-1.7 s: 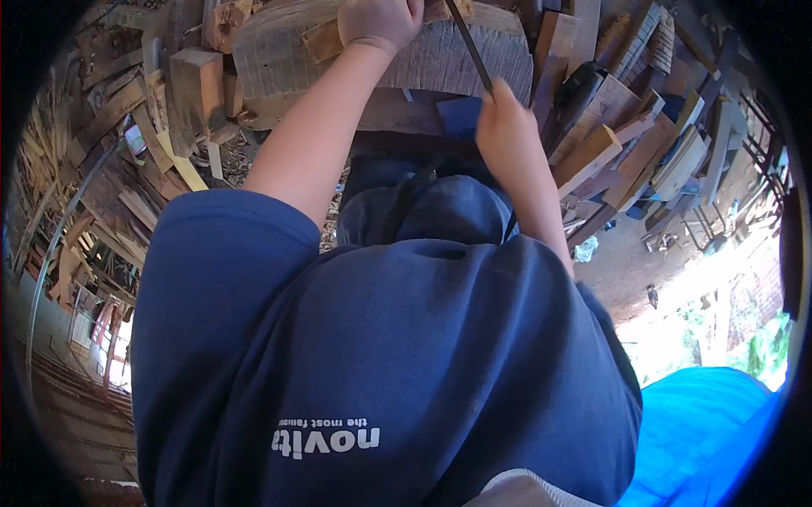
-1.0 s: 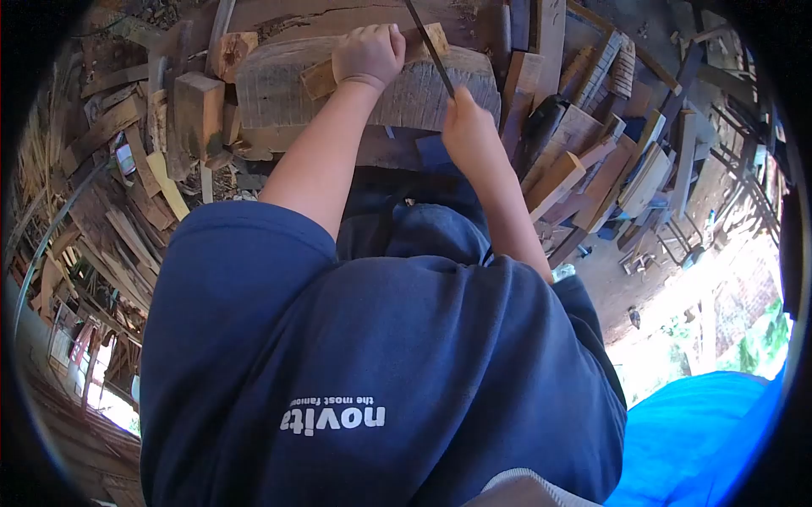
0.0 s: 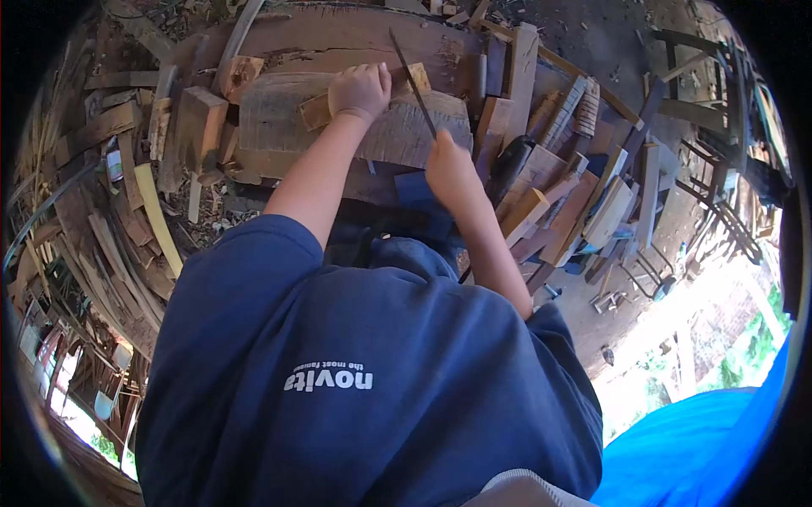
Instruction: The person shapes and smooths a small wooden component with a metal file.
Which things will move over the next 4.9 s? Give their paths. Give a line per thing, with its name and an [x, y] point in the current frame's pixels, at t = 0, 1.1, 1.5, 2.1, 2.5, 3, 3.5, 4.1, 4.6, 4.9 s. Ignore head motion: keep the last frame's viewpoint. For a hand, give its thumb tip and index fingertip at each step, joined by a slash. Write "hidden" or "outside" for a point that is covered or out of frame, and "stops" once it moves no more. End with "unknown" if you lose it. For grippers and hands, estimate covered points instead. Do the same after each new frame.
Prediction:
small wooden piece: [365, 95] [373, 93] [371, 97] [370, 98] [368, 134] stops
long metal file: [414, 84] [412, 67] [411, 61] [422, 109] [421, 145] [415, 122] [426, 167] [414, 123] [414, 127] [418, 153]
left hand: [382, 68]/[373, 79] [398, 75]/[388, 79] [398, 82]/[390, 84] [398, 81]/[388, 84] [388, 111]/[387, 94] stops
right hand: [435, 146]/[438, 145] [412, 118]/[424, 106] [439, 119]/[439, 114] [416, 178]/[422, 180] [427, 215]/[432, 211] [420, 201]/[426, 189] [433, 228]/[439, 214] [420, 187]/[426, 170] [417, 184]/[421, 171] [426, 219]/[430, 206]

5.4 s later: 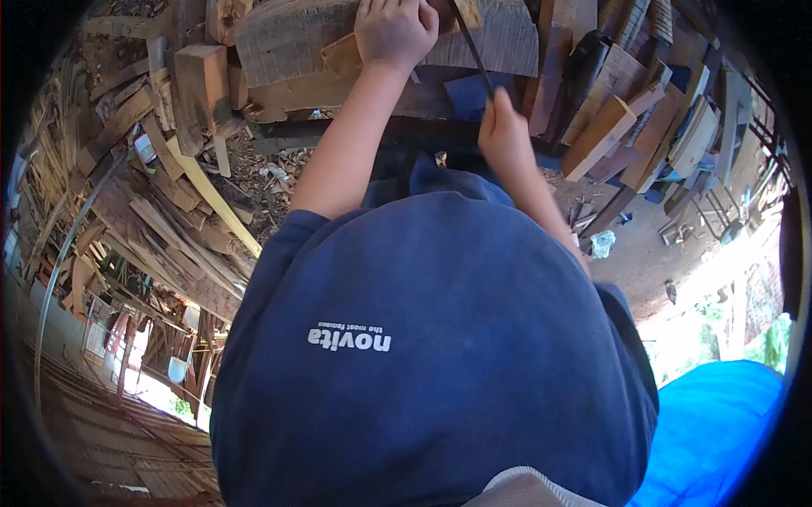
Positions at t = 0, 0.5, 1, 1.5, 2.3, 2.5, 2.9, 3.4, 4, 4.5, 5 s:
small wooden piece: [398, 33] [396, 17] [396, 15] [397, 16] [397, 22] [397, 21] [400, 21] [425, 27] [482, 110] [486, 146] [473, 140]
long metal file: [469, 41] [466, 21] outside [461, 6] outside [498, 113] [574, 121] [613, 129] [632, 206] [588, 168] [557, 132]
left hand: outside outside outside outside outside outside outside [472, 29]/[453, 5] [533, 123]/[520, 84] [531, 149]/[517, 138] [526, 145]/[513, 145]
right hand: [488, 102]/[491, 100] [483, 77]/[486, 70] [481, 66]/[485, 53] [497, 82]/[495, 74] [478, 53]/[484, 42] [521, 192]/[527, 179] [559, 213]/[563, 213] [587, 206]/[586, 198] [587, 270]/[590, 243] [562, 265]/[565, 250] [554, 242]/[558, 233]

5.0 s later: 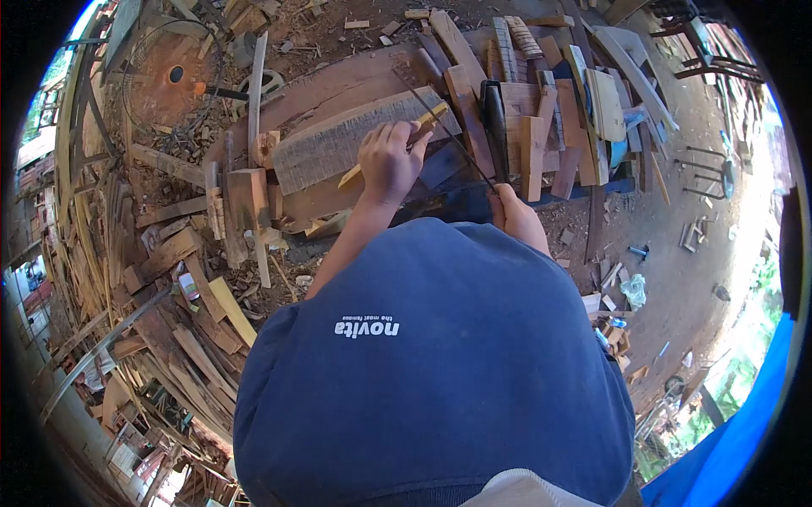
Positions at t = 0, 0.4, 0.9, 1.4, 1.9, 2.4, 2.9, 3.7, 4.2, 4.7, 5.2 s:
small wooden piece: [396, 142] [397, 142] [408, 200] [380, 215] [340, 208] [317, 216] [329, 192] [342, 206] [344, 203] [368, 219] [385, 240]
long metal file: [445, 127] [446, 130] [430, 201] [409, 228] [355, 209] [339, 204] [363, 190] [329, 173] [333, 180] [368, 219] [371, 254]
left hand: [426, 135]/[414, 134] [427, 135]/[417, 131] [408, 207]/[397, 202] [382, 233]/[374, 234] [345, 217]/[342, 208] [338, 234]/[326, 204] [356, 209]/[330, 190] [372, 210]/[357, 193] [369, 215]/[353, 200] [374, 239]/[367, 213] [383, 267]/[385, 234]
right hand: [492, 197]/[496, 195] [491, 195]/[495, 194] [475, 227]/[477, 224] [442, 245]/[444, 239] [420, 235]/[416, 231] [393, 247]/[390, 240] [428, 213]/[417, 202] [393, 221]/[398, 216] [409, 229]/[412, 221] [440, 240]/[440, 234] [466, 259]/[463, 255]

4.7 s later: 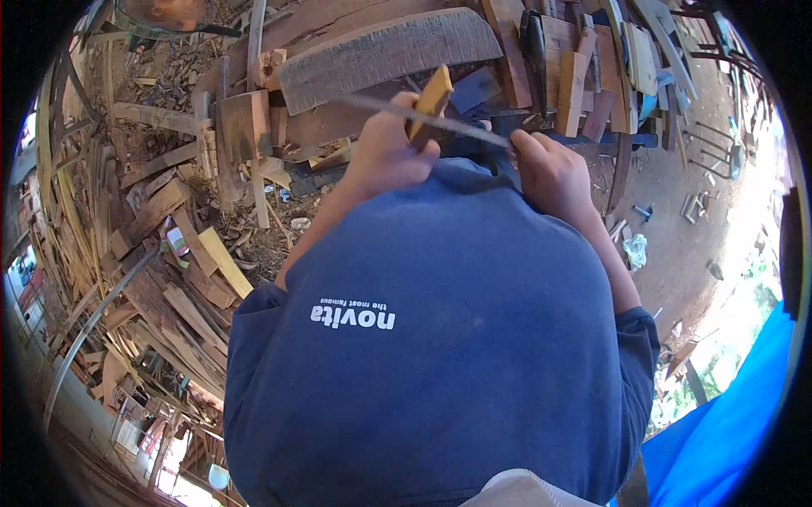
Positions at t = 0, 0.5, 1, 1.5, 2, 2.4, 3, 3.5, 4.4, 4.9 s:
small wooden piece: [424, 119] [451, 143] [449, 111] [447, 103] [448, 108] [427, 102] [381, 116] [351, 128] [328, 139] [342, 144]
long metal file: [425, 119] [425, 163] [460, 119] [470, 109] [462, 104] [435, 83] [400, 68] [368, 21] [316, 94] [343, 62]
left hand: [431, 143]/[422, 113] [445, 178]/[452, 134] [460, 141]/[440, 108] [463, 120]/[438, 101] [466, 131]/[448, 109] [454, 107]/[439, 101] [390, 84]/[397, 94] [362, 94]/[363, 105] [349, 123]/[338, 100] [344, 113]/[359, 112]
right hand: [516, 149]/[517, 142] [540, 176]/[540, 170] [526, 181]/[530, 167] [523, 166]/[525, 155] [526, 166]/[529, 153] [514, 126]/[513, 113] [472, 71]/[464, 65] [434, 67]/[432, 61] [420, 94]/[417, 91] [414, 54]/[406, 47]

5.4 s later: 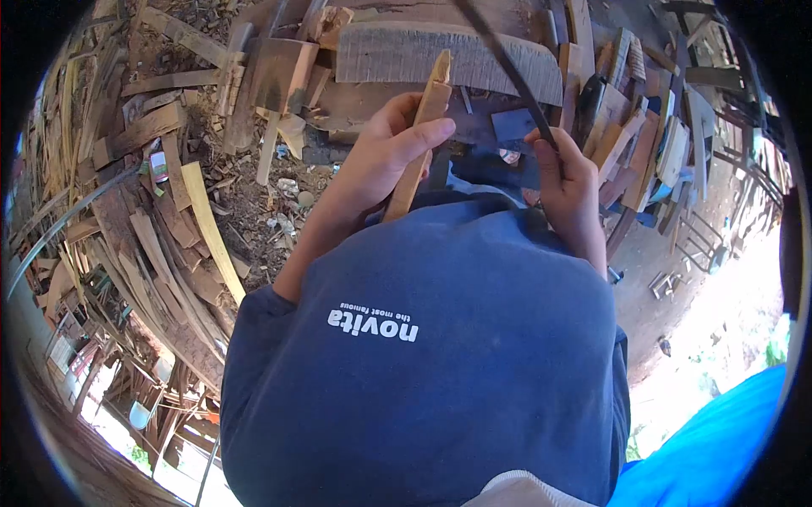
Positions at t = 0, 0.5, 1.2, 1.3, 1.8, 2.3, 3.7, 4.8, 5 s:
small wooden piece: [421, 137] [427, 138] [436, 130] [436, 128] [462, 156] [473, 141] [452, 130] [465, 115] [465, 118]
long metal file: [500, 53] [448, 79] [463, 75] [460, 72] [517, 70] [510, 96] [554, 61] [486, 56] [485, 54]
left hand: [445, 122]/[448, 109] [454, 121]/[450, 107] [466, 121]/[457, 105] [468, 114]/[463, 104] [488, 145]/[478, 149] [508, 139]/[497, 127] [482, 96]/[471, 108] [496, 107]/[503, 89] [495, 108]/[501, 89]
right hand: [538, 140]/[534, 139] [545, 150]/[543, 140] [568, 135]/[567, 119] [563, 135]/[561, 114] [570, 123]/[560, 93] [555, 161]/[550, 164] [558, 75]/[557, 72] [554, 128]/[555, 118] [551, 133]/[550, 121]

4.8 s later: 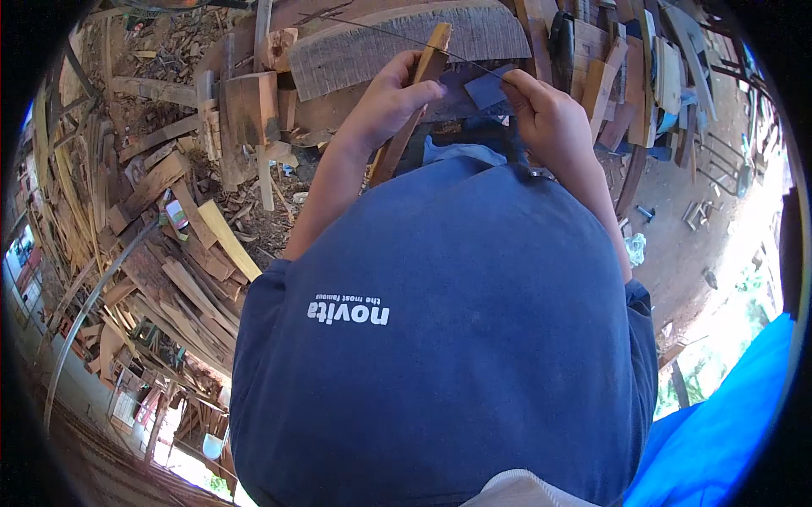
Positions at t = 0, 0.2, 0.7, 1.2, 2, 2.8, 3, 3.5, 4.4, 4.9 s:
small wooden piece: [410, 106] [410, 109] [411, 103] [394, 109] [460, 30] [425, 19] stops
long metal file: [409, 39] [406, 38] [413, 68] [390, 35] [501, 25] [470, 2] outside outside [470, 7] [471, 4]
left hand: [438, 87]/[442, 65] [437, 90]/[440, 67] [433, 80]/[426, 76] [422, 64]/[430, 79] [469, 39]/[459, 26] [441, 11]/outside [438, 5]/outside [440, 1]/outside stops
right hand: [506, 90]/[506, 78] [505, 97]/[502, 83] [490, 73]/[481, 64] [480, 60]/[474, 51] [530, 76]/[532, 76] [505, 53]/[506, 48] [502, 55]/[502, 50] [488, 31]/[490, 31] [500, 40]/[501, 42] [502, 33]/[502, 36]

